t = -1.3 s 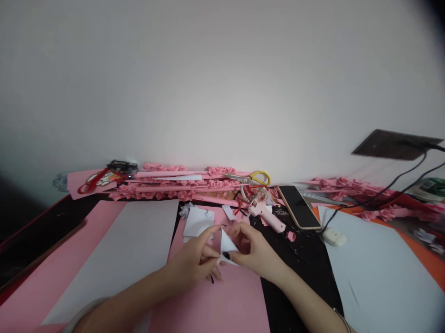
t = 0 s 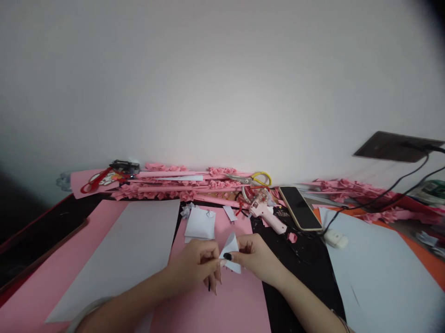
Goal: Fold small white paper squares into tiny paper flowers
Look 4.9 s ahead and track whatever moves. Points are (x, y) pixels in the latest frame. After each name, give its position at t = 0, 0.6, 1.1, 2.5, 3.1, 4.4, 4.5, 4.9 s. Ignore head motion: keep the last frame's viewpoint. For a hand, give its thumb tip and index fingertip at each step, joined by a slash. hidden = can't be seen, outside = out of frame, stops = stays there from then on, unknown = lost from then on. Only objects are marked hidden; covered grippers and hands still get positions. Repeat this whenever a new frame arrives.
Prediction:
small white paper square: (231, 254) (226, 244) (223, 236) (228, 247) (222, 238) (227, 245) (228, 249) (227, 252)
left hand: (225, 261)/(217, 269) (223, 250)/(212, 258) (220, 241)/(210, 252) (225, 252)/(214, 261) (222, 242)/(215, 256) (221, 245)/(224, 254) (220, 244)/(226, 245) (221, 245)/(223, 237)
right hand: (225, 257)/(232, 263) (228, 243)/(239, 258) (231, 239)/(241, 259) (239, 231)/(230, 235) (234, 246)/(222, 226) (236, 239)/(227, 236) (239, 240)/(231, 237) (228, 249)/(227, 239)

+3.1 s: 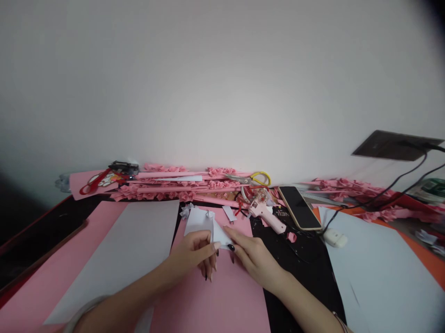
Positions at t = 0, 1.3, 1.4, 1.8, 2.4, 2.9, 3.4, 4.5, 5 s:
small white paper square: (221, 238) (226, 245) (227, 249) (226, 251) (226, 268) (227, 260) (224, 265) (230, 251) (230, 258)
left hand: (222, 242)/(214, 255) (220, 244)/(223, 254) (219, 243)/(226, 245) (220, 245)/(222, 237) (223, 258)/(222, 262) (222, 251)/(220, 255) (223, 250)/(210, 256) (220, 257)/(213, 234) (224, 268)/(228, 258)
right hand: (233, 246)/(221, 226) (235, 238)/(227, 236) (238, 240)/(230, 237) (227, 249)/(226, 238) (225, 253)/(241, 261) (237, 232)/(253, 249) (231, 244)/(247, 255) (239, 232)/(252, 252) (238, 232)/(246, 251)

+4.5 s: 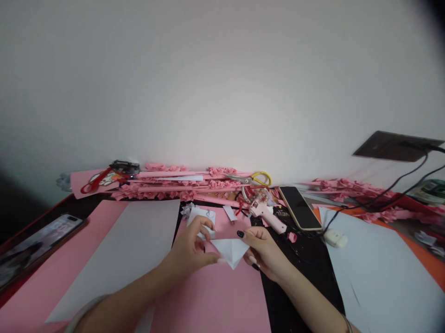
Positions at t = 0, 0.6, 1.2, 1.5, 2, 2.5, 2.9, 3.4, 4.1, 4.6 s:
small white paper square: (232, 251) (231, 257) (226, 247) (225, 242) (226, 243) (225, 244) stops
left hand: (221, 256)/(214, 233) (225, 267)/(229, 257) (219, 240)/(218, 259) (220, 238)/(221, 244) (217, 238)/(220, 235) (224, 245)/(222, 243) (222, 240)/(226, 235) (221, 238)/(225, 233) (221, 241)/(224, 233) (221, 253)/(227, 232)
right hand: (240, 232)/(253, 252) (239, 231)/(247, 250) (229, 249)/(230, 246) (230, 242)/(224, 239) (236, 243)/(226, 233) (230, 243)/(225, 235) (227, 245)/(225, 234) (229, 243)/(225, 235) (227, 246)/(223, 230) (229, 242)/(223, 231)

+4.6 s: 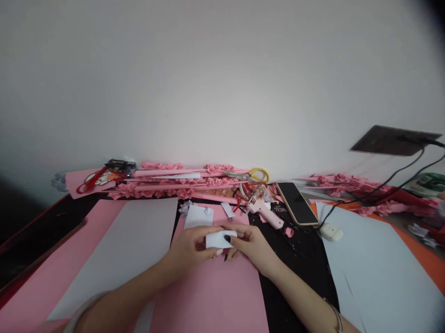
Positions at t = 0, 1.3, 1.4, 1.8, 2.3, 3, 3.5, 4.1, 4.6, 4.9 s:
small white paper square: (220, 240) (219, 242) (219, 242) (217, 237) (217, 237) (217, 237) (219, 242) (220, 251) (224, 258) (223, 256)
left hand: (219, 251)/(224, 229) (217, 237)/(223, 233) (218, 237)/(222, 232) (214, 230)/(219, 225) (216, 232)/(221, 227) (215, 234)/(219, 228) (215, 239)/(219, 241) (218, 249)/(217, 254) (222, 256)/(216, 258) (224, 253)/(216, 256)
right hand: (226, 239)/(221, 229) (226, 237)/(220, 234) (227, 236)/(222, 234) (227, 235)/(235, 236) (227, 235)/(236, 241) (227, 236)/(237, 234) (225, 244)/(226, 239) (223, 247)/(224, 251) (222, 247)/(241, 250) (226, 242)/(248, 250)

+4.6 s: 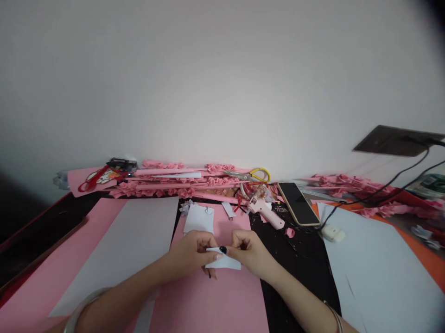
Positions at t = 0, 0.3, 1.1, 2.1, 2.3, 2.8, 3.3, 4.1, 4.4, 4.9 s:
small white paper square: (224, 258) (223, 256) (220, 256) (223, 249) (223, 248) (223, 241) (223, 238) (222, 246) (221, 246) (219, 240)
left hand: (223, 256)/(216, 258) (225, 253)/(216, 256) (219, 247)/(210, 255) (222, 265)/(226, 238) (221, 260)/(226, 240) (214, 233)/(215, 251) (218, 237)/(218, 238) (213, 239)/(217, 238) (215, 235)/(216, 239) (216, 233)/(222, 228)
right hand: (222, 247)/(242, 251) (226, 243)/(248, 250) (226, 244)/(235, 256) (227, 235)/(233, 246) (232, 229)/(234, 246) (226, 240)/(228, 241) (227, 239)/(225, 239) (232, 240)/(224, 237) (234, 237)/(224, 239) (229, 236)/(220, 230)

